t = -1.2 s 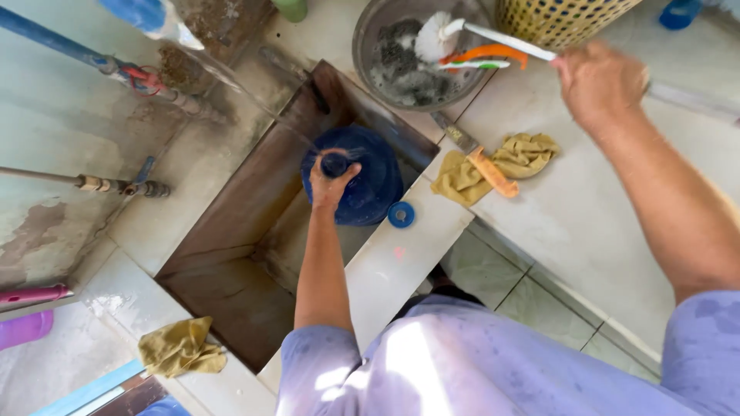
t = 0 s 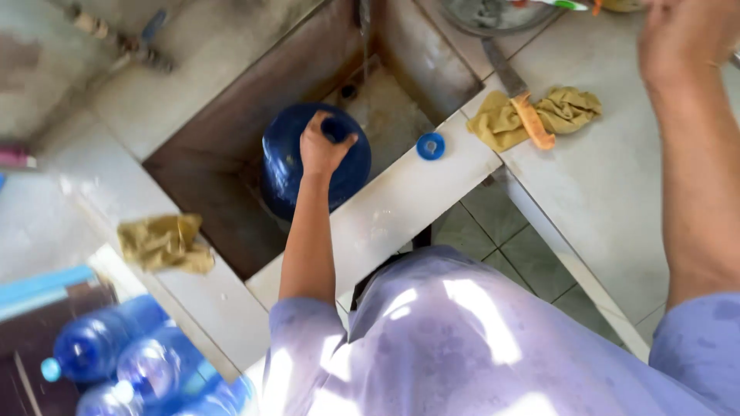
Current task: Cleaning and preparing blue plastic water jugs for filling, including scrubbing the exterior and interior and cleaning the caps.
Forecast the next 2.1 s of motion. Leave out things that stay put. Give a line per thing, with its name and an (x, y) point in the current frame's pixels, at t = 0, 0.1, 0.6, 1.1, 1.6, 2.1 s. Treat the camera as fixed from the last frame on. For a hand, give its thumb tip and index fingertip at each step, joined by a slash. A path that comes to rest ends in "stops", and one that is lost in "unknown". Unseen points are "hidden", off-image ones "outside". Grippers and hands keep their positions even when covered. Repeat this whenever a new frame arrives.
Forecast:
dark blue plastic water jug: (312, 159) (302, 157) (290, 172) (302, 161) (300, 169) (285, 185)
long-handled brush with white bristles: hidden hidden (404, 131) (393, 73) (355, 120) (408, 113)
left hand: (356, 135)/(332, 114) (350, 129)/(324, 109) (354, 122)/(335, 110) (364, 110)/(336, 91) (353, 113)/(333, 103) (347, 140)/(327, 123)
right hand: (672, 14)/(665, 20) (626, 35)/(614, 36) (411, 147)/(414, 120) (436, 91)/(444, 87) (345, 125)/(373, 124) (376, 132)/(380, 126)

